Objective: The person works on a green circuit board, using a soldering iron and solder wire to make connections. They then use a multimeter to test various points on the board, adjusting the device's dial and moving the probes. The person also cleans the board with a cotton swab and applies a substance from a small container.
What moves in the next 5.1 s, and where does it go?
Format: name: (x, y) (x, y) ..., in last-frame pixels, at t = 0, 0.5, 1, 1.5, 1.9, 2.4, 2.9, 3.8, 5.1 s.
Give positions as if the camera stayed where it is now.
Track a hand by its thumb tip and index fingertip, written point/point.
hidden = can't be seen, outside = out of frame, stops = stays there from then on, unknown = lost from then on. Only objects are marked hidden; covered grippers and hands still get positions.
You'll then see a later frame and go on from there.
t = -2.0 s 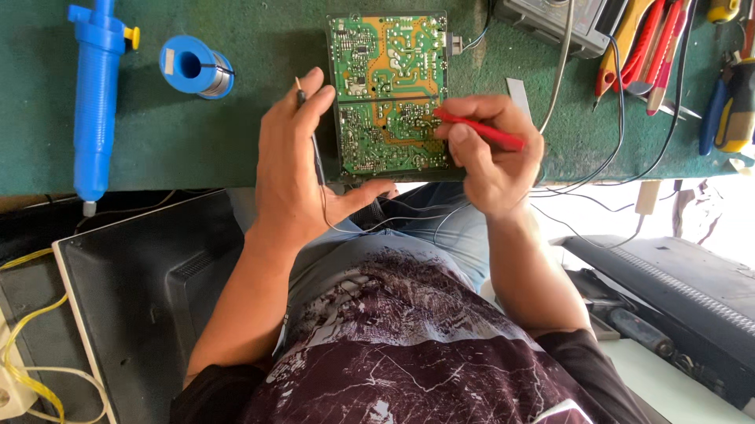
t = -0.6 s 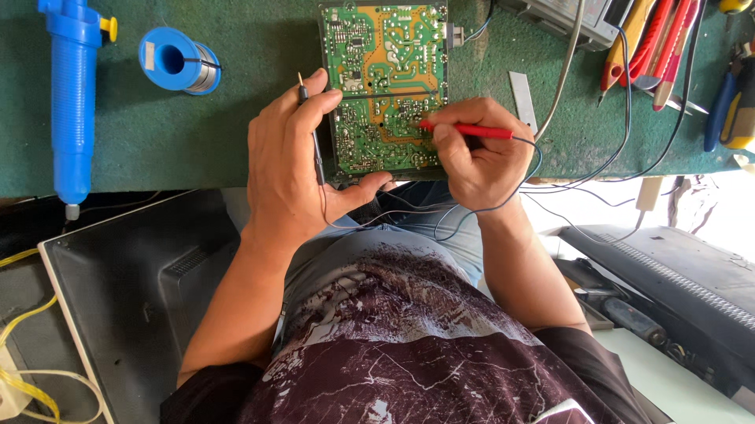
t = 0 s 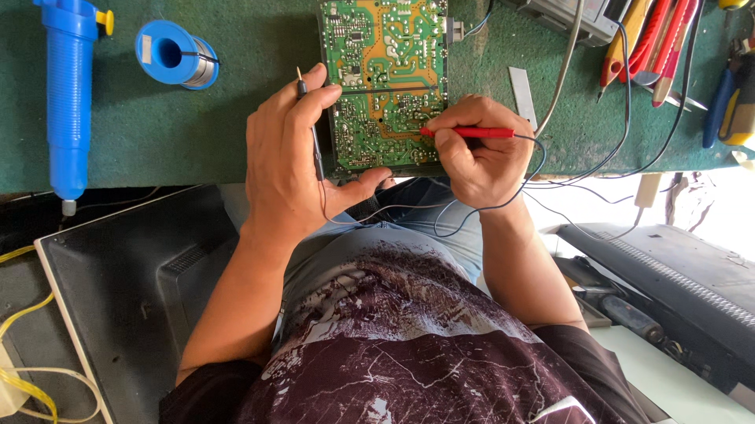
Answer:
green circuit board: (386, 85) (386, 85) (386, 85) (386, 85) (386, 85) (386, 85) (386, 85) (386, 85) (385, 63)
red multimeter probe: (468, 132) (467, 131) (504, 125) (524, 147) (496, 213) (436, 257) (327, 216) (387, 225) outside
black multimeter probe: (310, 127) (310, 128) (270, 144) (259, 159) (264, 175) (293, 200) (312, 215) hidden outside
left hand: (391, 169)/(333, 92) (390, 168)/(333, 93) (305, 138)/(277, 83) (291, 134)/(304, 113) (287, 155)/(314, 132) (388, 254)/(414, 227) (322, 219)/(332, 212) (395, 228)/(410, 220) outside
right hand: (443, 125)/(432, 125) (444, 126)/(433, 127) (497, 114)/(478, 113) (553, 159)/(528, 107) (501, 215)/(493, 203) (420, 254)/(421, 240) (471, 216)/(468, 214) (406, 185)/(384, 201) (463, 153)/(449, 145)

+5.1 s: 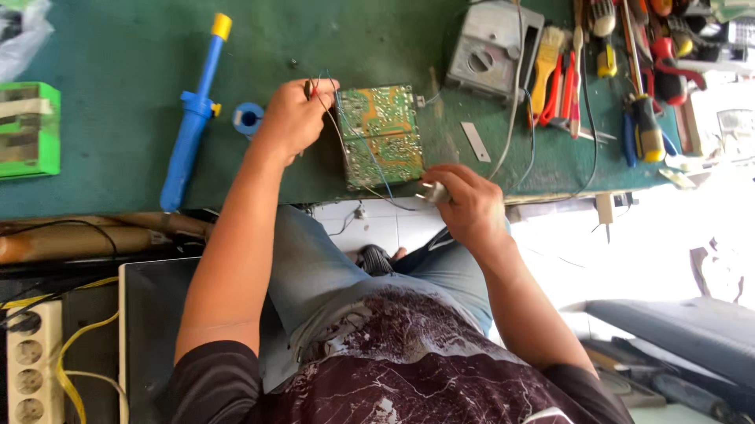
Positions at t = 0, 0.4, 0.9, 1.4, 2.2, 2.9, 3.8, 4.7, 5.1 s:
green circuit board: (380, 137) (416, 98) (427, 90) (427, 83) (414, 84) (395, 136) stops
red multimeter probe: (316, 90) (312, 77) (323, 71) (321, 66) (306, 64) (308, 87) (379, 275) hidden hidden
black multimeter probe: (308, 90) (290, 83) (304, 76) (302, 71) (288, 70) hidden (373, 274) hidden hidden
white power plug: (434, 192) (525, 133) (530, 109) (532, 108) (535, 113) (455, 169) (586, 215) (587, 203) (574, 198)
left hand: (329, 94)/(338, 85) (332, 77)/(343, 70) (346, 67)/(356, 58) (345, 60)/(352, 52) (329, 57)/(336, 52) (321, 82)/(322, 70) (388, 271)/(397, 260) (397, 274)/(404, 265) (410, 274)/(421, 266)
right hand: (438, 185)/(426, 179) (494, 130)/(491, 136) (498, 109)/(501, 119) (495, 109)/(499, 119) (488, 114)/(493, 118) (433, 176)/(463, 188) (573, 222)/(573, 221) (578, 202)/(574, 201) (578, 199)/(575, 203)

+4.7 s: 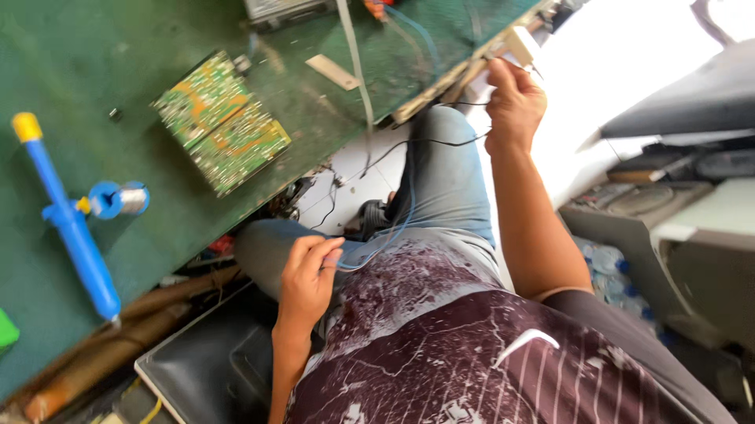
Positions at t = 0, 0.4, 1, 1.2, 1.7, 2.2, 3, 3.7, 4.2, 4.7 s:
red multimeter probe: hidden hidden (329, 245) (338, 235) (401, 145) (352, 158) (356, 176) (341, 186) (350, 187) (352, 186)
black multimeter probe: hidden hidden hidden hidden (206, 288) (176, 234) (189, 233) (203, 230) (193, 240) (193, 239)
white power plug: (495, 65) (478, 67) (453, 98) (441, 112) stops
left hand: (334, 253)/(339, 240) (349, 245)/(353, 233) (342, 273)/(359, 263) (351, 271)/(364, 258) (191, 314)/(194, 273) (189, 225)/(176, 221) (200, 222)/(202, 221) (212, 222)/(212, 220) (202, 230)/(203, 228) (202, 229)/(203, 229)
right hand: (494, 63)/(492, 64) (492, 61)/(495, 65) (375, 239)/(349, 216) (349, 256)/(343, 249) (390, 144)/(385, 134) (337, 160)/(340, 149) (341, 180)/(344, 173) (330, 191)/(332, 182) (341, 190)/(343, 181) (344, 193)/(345, 183)

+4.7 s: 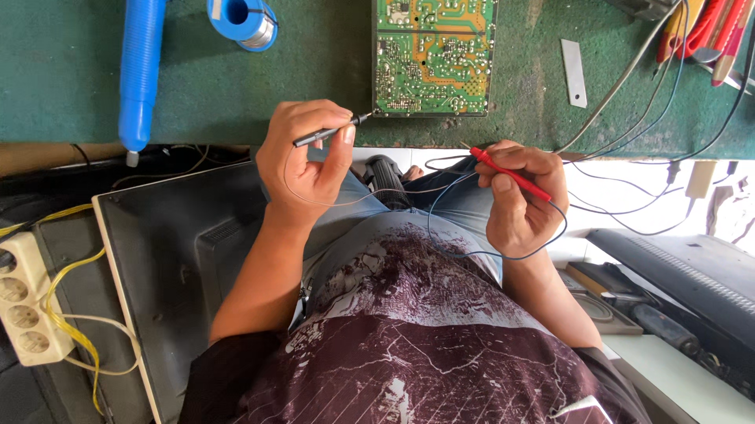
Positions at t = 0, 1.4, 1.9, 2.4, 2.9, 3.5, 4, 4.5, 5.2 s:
red multimeter probe: (510, 173) (528, 181) (524, 180) (524, 179) (524, 178) (523, 178) (501, 181) (488, 180) (490, 176)
black multimeter probe: (332, 130) (336, 132) (339, 131) (349, 140) (353, 141) (355, 142) stops
left hand: (351, 125)/(347, 124) (348, 132)/(350, 128) (352, 132)/(354, 125) (363, 142)/(365, 135) (365, 146)/(369, 137) (369, 146)/(372, 136) (371, 147)/(375, 137) (374, 150)/(380, 139) (369, 153)/(375, 141)
right hand: (498, 175)/(500, 164) (516, 183)/(517, 173) (512, 182)/(516, 170) (513, 181)/(515, 170) (512, 179)/(513, 171) (511, 179)/(512, 170) (485, 178)/(488, 171) (473, 179)/(476, 171) (477, 177)/(476, 167)

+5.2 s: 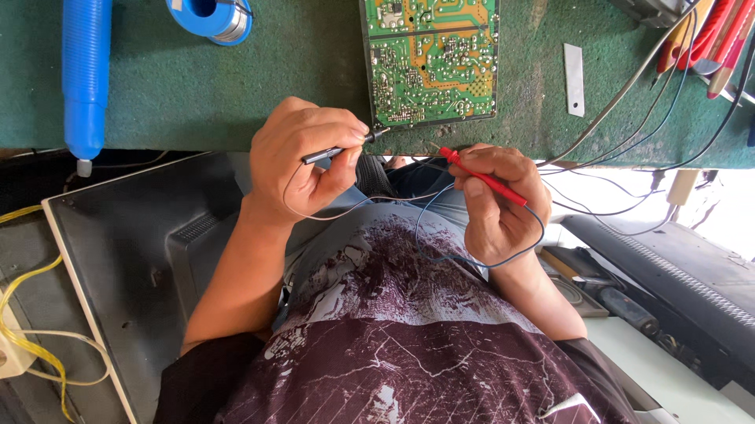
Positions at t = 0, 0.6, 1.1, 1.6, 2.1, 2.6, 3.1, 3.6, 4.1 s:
red multimeter probe: (483, 175) (458, 140) (445, 132) (460, 134) outside outside outside outside outside
black power cord: (736, 100) (736, 100) (736, 100) (736, 100) (736, 100) outside outside outside (632, 23)
right hand: (470, 176)/(468, 166) (444, 135)/(440, 127) (435, 128)/(427, 114) (444, 131)/(440, 118) outside outside outside (737, 41)/(714, 29) (725, 66)/(740, 21)

